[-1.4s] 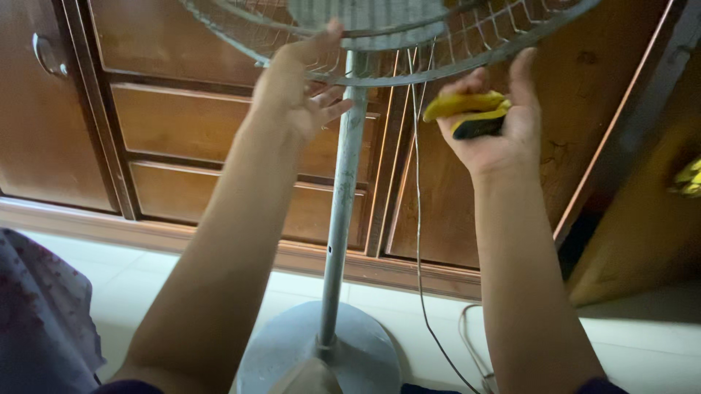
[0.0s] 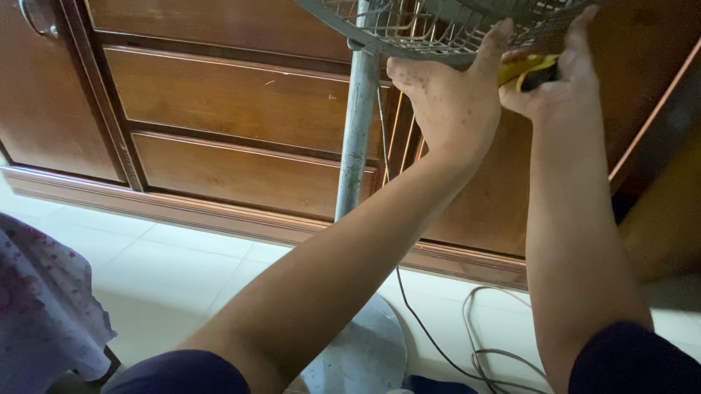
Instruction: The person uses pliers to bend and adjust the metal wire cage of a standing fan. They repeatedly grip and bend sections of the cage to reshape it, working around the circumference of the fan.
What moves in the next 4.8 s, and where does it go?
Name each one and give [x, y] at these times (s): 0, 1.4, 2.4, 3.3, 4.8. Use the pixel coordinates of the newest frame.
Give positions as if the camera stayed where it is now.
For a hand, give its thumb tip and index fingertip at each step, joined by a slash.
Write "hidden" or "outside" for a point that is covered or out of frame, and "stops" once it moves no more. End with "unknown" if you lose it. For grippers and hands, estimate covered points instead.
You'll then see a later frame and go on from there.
yellow and black pliers: [528, 71] [461, 86] [453, 80] [460, 89] [396, 156]
standing fan head with wire cage: [449, 20] outside outside [467, 33] hidden
left hand: [507, 32]/[398, 51] [323, 15]/outside [414, 81]/outside [460, 97]/[451, 36] [380, 125]/[379, 187]
right hand: [592, 9]/[530, 25] [486, 51]/[469, 57] [491, 58]/[461, 47] [467, 66]/[453, 63] [389, 165]/[380, 177]

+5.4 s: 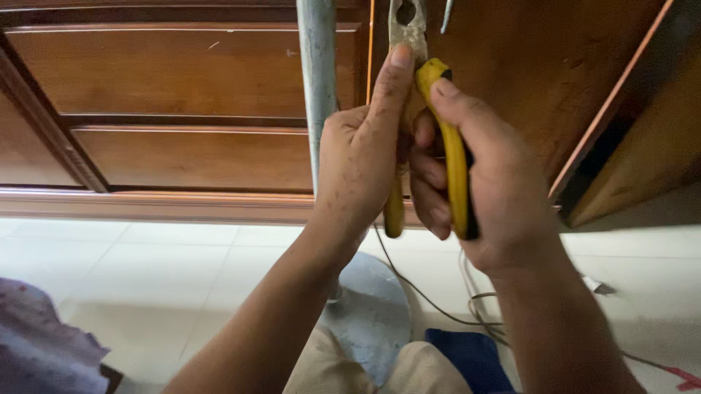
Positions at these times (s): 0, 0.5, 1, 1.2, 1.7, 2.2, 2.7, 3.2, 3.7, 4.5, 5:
yellow and black pliers: [422, 104] [488, 65] [487, 48] [501, 46] [539, 47] [526, 57] [523, 60] [543, 58] [560, 59] [535, 42] [556, 42]
left hand: [395, 53]/[413, 145] [451, 4]/[455, 107] outside/[487, 73] outside/[499, 71] outside/[497, 86] outside/[516, 71] outside/[475, 63] outside/[601, 31] outside/[638, 15] outside/[527, 43] outside/[555, 18]
right hand: [454, 87]/[426, 139] outside/[501, 72] outside/[485, 53] outside/[467, 31] [546, 10]/[475, 89] [549, 61]/[498, 103] [543, 72]/[502, 116] [573, 87]/[539, 134] [597, 110]/[565, 147] [582, 79]/[505, 121] [610, 72]/[542, 105]

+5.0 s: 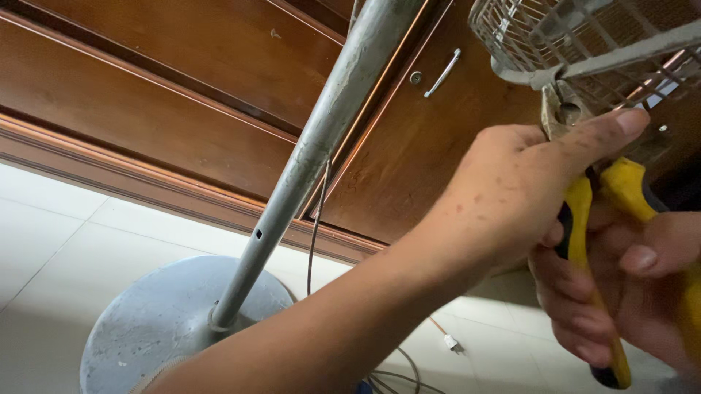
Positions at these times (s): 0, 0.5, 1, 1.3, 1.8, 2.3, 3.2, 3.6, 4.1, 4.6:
yellow and black pliers: [602, 208] [605, 202] [597, 189] [599, 192] [615, 207] [557, 221] [519, 202] [520, 195] [536, 195] [555, 204]
left hand: [636, 115]/[608, 188] [687, 166]/[635, 230] [685, 170]/[654, 239] [674, 171]/[649, 252] [684, 186]/[663, 240] [604, 214]/[612, 231] [565, 188]/[575, 211] [590, 168]/[570, 178] [635, 167]/[564, 195] [627, 199]/[592, 254]
right hand: [634, 254]/[544, 242] [650, 260]/[586, 288] [590, 286]/[550, 298] [598, 288]/[559, 295] [614, 281]/[580, 280] [556, 264]/[533, 228] [520, 237]/[495, 207] [541, 223]/[528, 225] [547, 225]/[529, 241] [539, 238]/[537, 262]

